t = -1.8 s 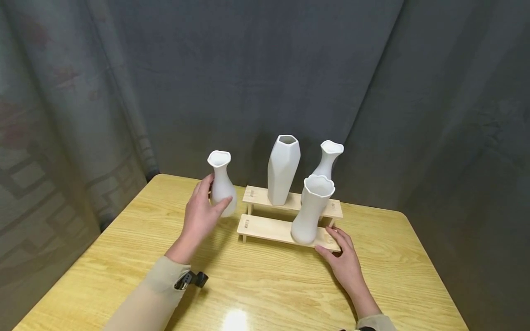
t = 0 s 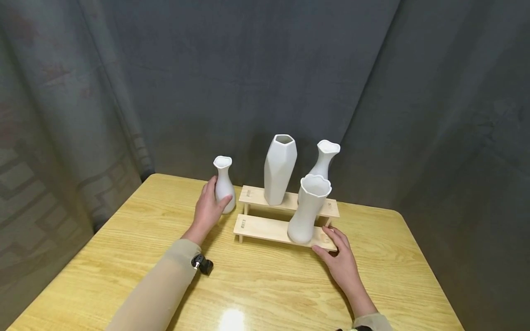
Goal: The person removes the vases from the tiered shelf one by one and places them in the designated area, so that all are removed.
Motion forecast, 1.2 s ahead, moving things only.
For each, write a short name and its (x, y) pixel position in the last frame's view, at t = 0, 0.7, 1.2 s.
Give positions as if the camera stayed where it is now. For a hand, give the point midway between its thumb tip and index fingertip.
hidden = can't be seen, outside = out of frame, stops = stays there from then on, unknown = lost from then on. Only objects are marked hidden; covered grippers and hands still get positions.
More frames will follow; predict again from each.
left hand: (224, 186) (227, 177) (263, 182)

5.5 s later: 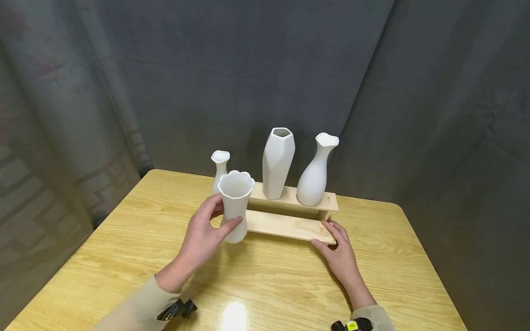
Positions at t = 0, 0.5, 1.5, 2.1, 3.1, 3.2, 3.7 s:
white vase with wide scalloped rim: (235, 208) (201, 192) (195, 177) stops
left hand: (237, 209) (202, 192) (195, 174) (197, 173) (196, 174) (194, 173) (185, 158)

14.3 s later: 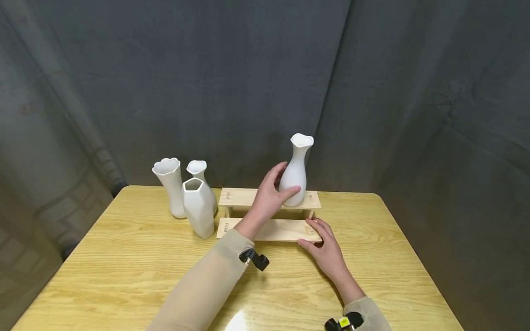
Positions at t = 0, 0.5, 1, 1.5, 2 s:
tall white narrow-necked vase: (294, 174) (294, 173) (295, 173) (295, 173) (283, 185)
left hand: (297, 175) (298, 178) (297, 177) (298, 178) (288, 190)

